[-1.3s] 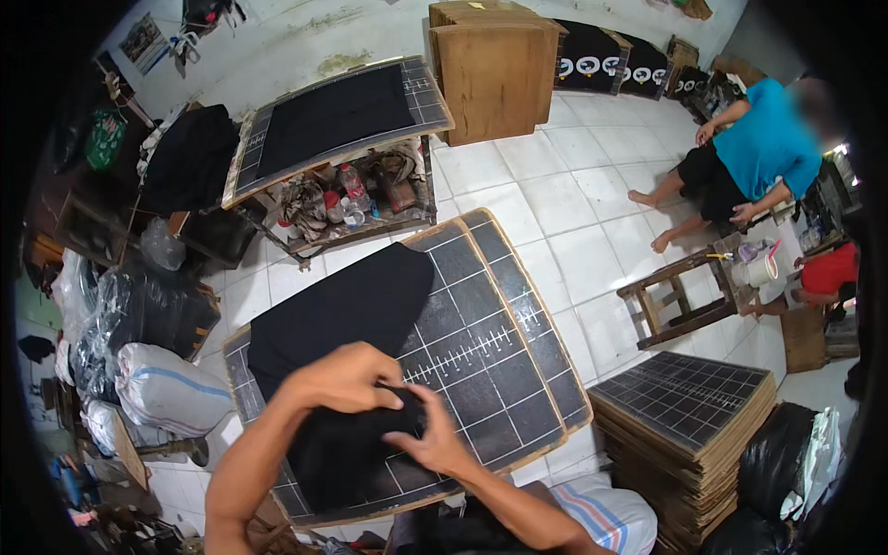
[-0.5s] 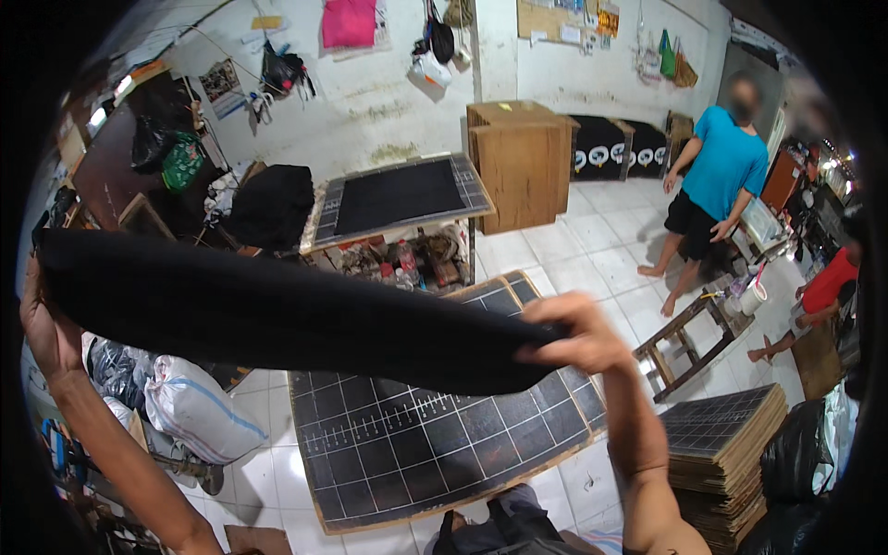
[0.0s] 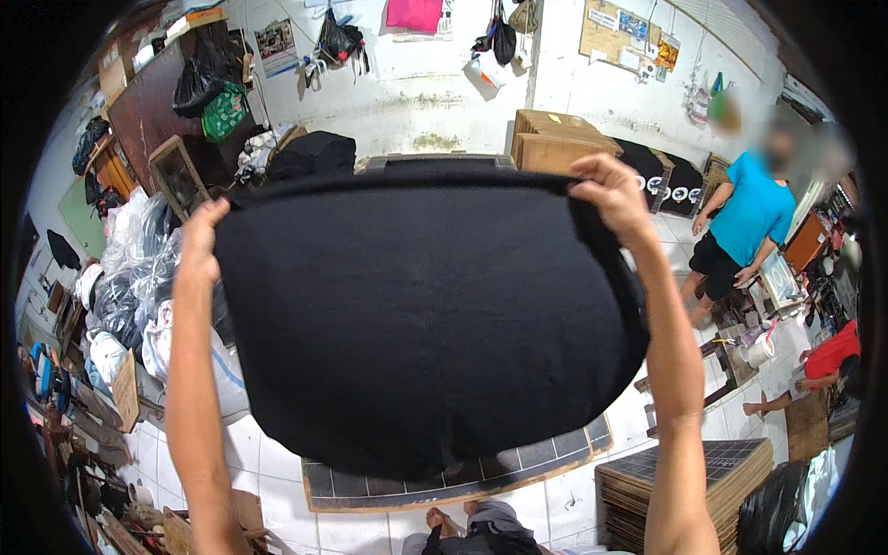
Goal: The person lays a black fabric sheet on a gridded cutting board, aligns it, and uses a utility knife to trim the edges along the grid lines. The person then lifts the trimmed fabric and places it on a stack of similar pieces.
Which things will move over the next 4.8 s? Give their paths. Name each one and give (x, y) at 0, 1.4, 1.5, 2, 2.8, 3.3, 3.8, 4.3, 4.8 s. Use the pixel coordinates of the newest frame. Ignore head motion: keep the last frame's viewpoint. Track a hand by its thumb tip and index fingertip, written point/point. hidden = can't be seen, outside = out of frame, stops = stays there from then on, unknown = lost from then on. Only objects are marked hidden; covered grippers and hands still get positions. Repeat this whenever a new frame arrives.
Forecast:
plain black fabric sheet: (430, 316) (450, 394) (451, 377) (444, 370) (433, 390) (436, 378) (425, 274) (424, 310) (429, 356)
left hand: (224, 200)/(223, 204) (365, 451)/(364, 453) (356, 410)/(360, 408) (367, 428)/(355, 423) (325, 460)/(324, 457) (245, 397)/(237, 371) (261, 226)/(261, 227) (295, 359)/(291, 356) (332, 424)/(327, 416)
right hand: (573, 188)/(570, 171) (552, 418)/(559, 411) (556, 372)/(556, 368) (540, 391)/(545, 382) (553, 432)/(551, 420) (611, 318)/(611, 306) (538, 186)/(539, 188) (538, 310)/(543, 304) (528, 389)/(535, 375)

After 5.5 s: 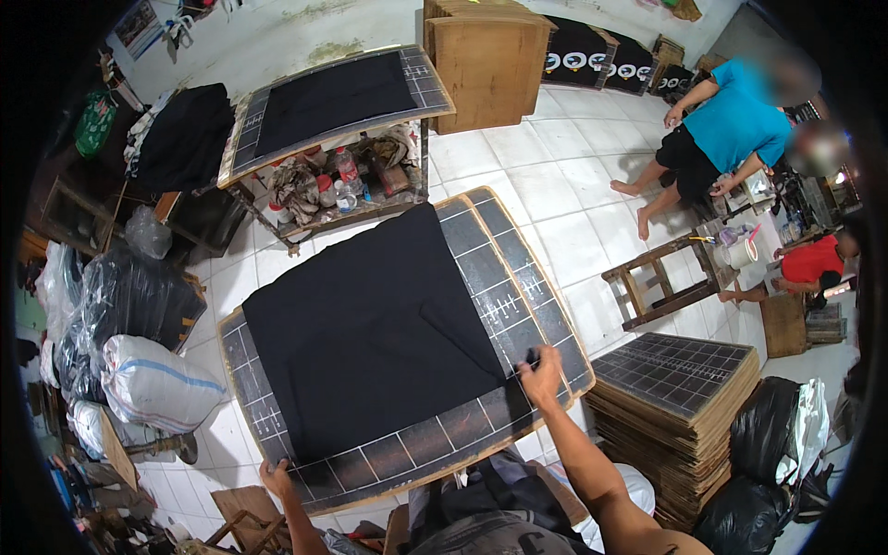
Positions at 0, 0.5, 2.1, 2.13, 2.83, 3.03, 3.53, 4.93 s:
plain black fabric sheet: (368, 337) (367, 340) (241, 371) (250, 373) (369, 319) (385, 313) (390, 304) (272, 290)
gridded board: (386, 355) (385, 356) (266, 371) (279, 375) (395, 327) (409, 320) (421, 304) (314, 308)
left hand: (280, 460)/(266, 458) (256, 458)/(267, 469) (172, 491)/(177, 484) (180, 496)/(186, 489) (239, 474)/(246, 463) (264, 446)/(269, 429) (305, 439)/(304, 419) (317, 522)/(293, 509)
right hand: (522, 367)/(534, 350) (550, 341)/(555, 353) (456, 396)/(462, 396) (469, 398)/(474, 397) (589, 318)/(579, 331) (589, 324)/(582, 345) (598, 331)/(584, 343) (564, 305)/(547, 313)

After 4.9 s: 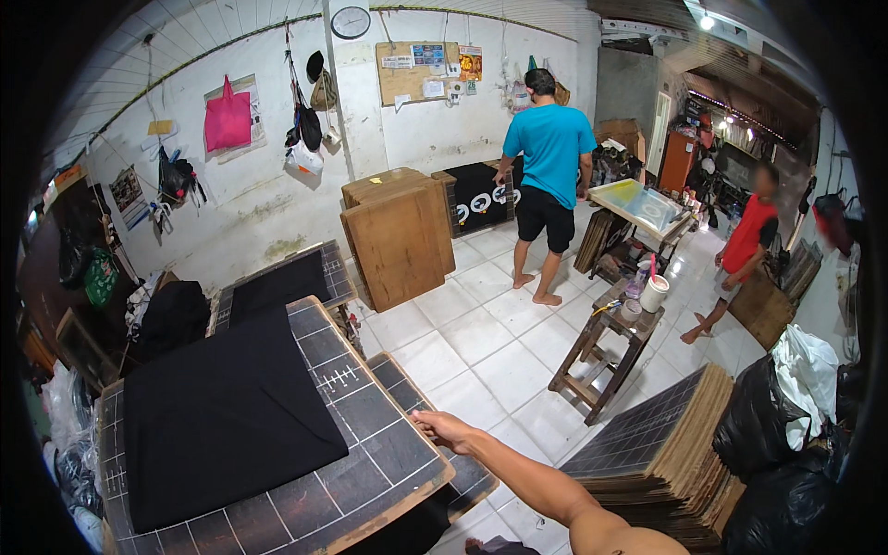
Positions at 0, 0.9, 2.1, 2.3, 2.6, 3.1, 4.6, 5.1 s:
plain black fabric sheet: (225, 416) (230, 438) (214, 455) (219, 447) (263, 443) (321, 468) hidden hidden
gridded board: (257, 437) (270, 463) (257, 480) (255, 472) (289, 468) (338, 488) hidden hidden
gridded board with cartoon-printed black fabric: (430, 444) (430, 444) (423, 441) (457, 413) (549, 323) (543, 271) (427, 200) (356, 165)
left hand: outside outside outside outside outside outside (394, 230)/(384, 234) (315, 124)/(302, 129)
right hand: (413, 414)/(408, 425) (464, 257)/(470, 232) (536, 425)/(534, 439) (619, 393)/(608, 406) (751, 310)/(735, 327) (728, 262)/(720, 294) (539, 246)/(527, 258) (472, 218)/(473, 220)

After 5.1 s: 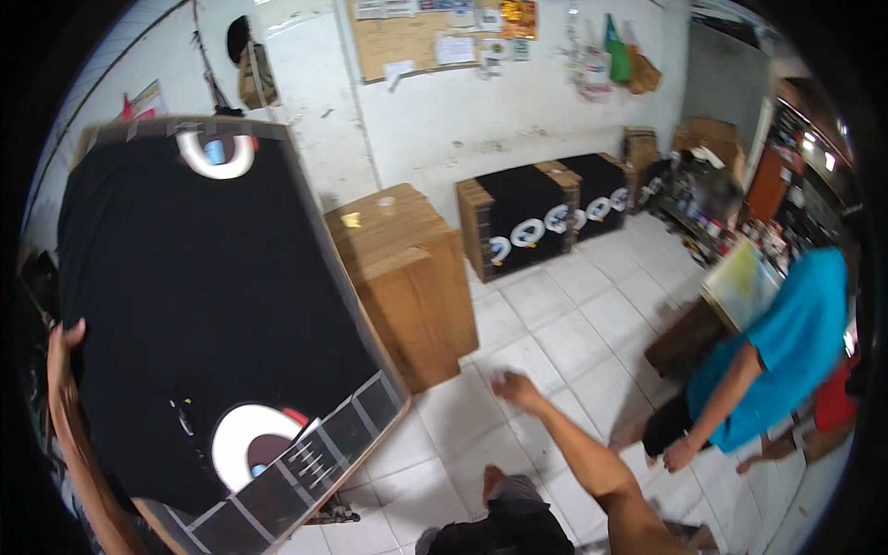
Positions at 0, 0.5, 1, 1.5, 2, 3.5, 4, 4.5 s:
gridded board with cartoon-printed black fabric: (215, 326) (246, 250) (308, 149) (338, 158) (338, 179) stops
left hand: (77, 326)/(79, 323) (205, 169)/(204, 156) (279, 100)/(279, 95) (305, 110)/(306, 109) (388, 181)/(389, 171) unknown
right hand: (491, 385)/(497, 375) (511, 397)/(514, 400) (462, 247)/(463, 245) (499, 349)/(505, 349) (524, 389)/(527, 394) (498, 266)/(498, 260) (491, 267)/(496, 260) (499, 284)/(506, 278)

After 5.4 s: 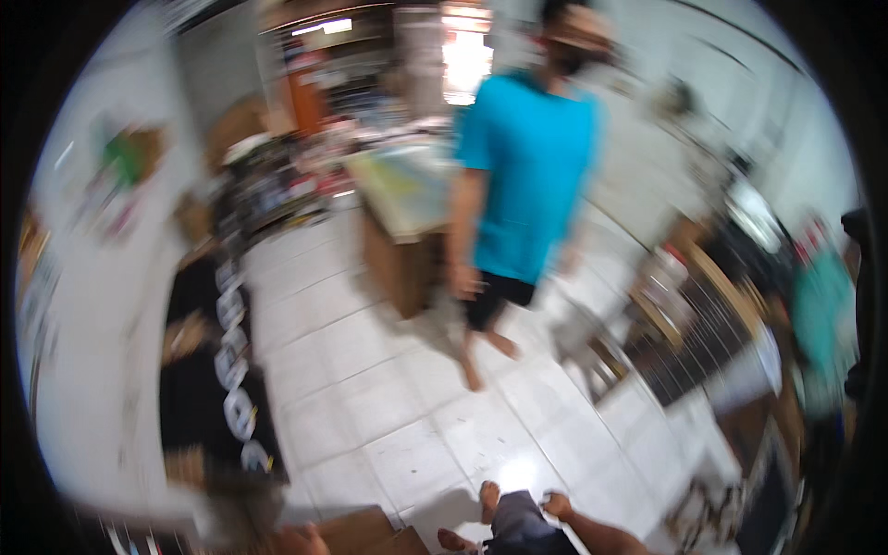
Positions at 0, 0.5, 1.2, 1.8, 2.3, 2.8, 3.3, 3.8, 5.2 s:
left hand: (315, 531)/(289, 526) (566, 442)/(560, 437) (757, 381)/(755, 380) (761, 391)/(758, 392) (788, 466)/(784, 468) (772, 525)/(771, 528) (773, 524)/(774, 525) (774, 520)/(773, 527) (786, 533)/(781, 539)
right hand: (535, 505)/(539, 500) (625, 522)/(625, 521) (728, 467)/(722, 470) (753, 452)/(749, 454) (747, 444)/(745, 447) (751, 459)/(748, 453) (750, 460)/(747, 453) (745, 454)/(745, 451) (767, 468)/(764, 475)

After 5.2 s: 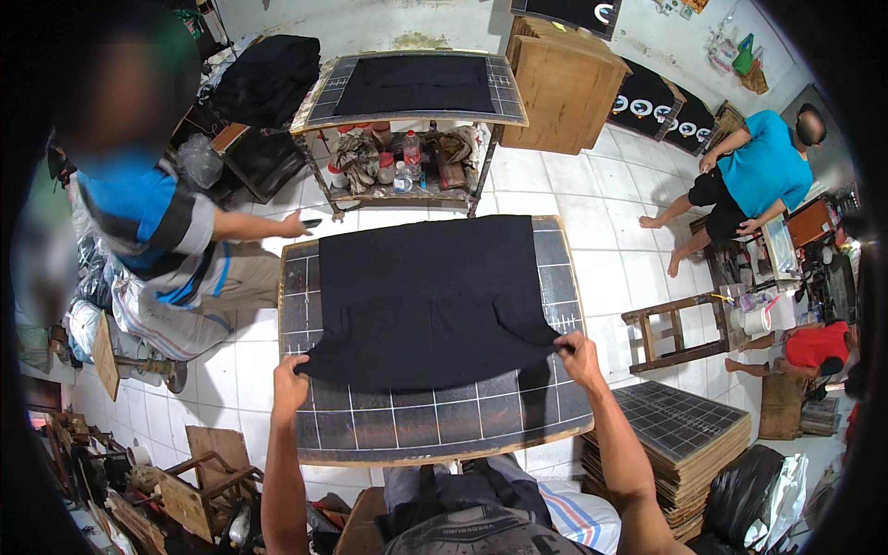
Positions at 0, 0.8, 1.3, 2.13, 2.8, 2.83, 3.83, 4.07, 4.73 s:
plain black fabric sheet: (430, 302) (413, 205) (405, 155) (429, 285) (430, 309) (431, 309) (429, 331) (428, 335) (427, 340)
left hand: (301, 378)/(305, 359) (244, 206)/(247, 199) (228, 160)/(232, 150) (306, 343)/(310, 331) (312, 394)/(313, 384) (313, 396)/(314, 385) (311, 421)/(309, 413) (312, 425)/(308, 416) (316, 432)/(314, 424)
right hand: (560, 352)/(558, 338) (575, 164)/(570, 157) (576, 117)/(570, 113) (542, 323)/(544, 313) (552, 377)/(551, 365) (552, 378)/(551, 367) (548, 399)/(550, 389) (546, 401)/(548, 393) (549, 406)/(550, 397)

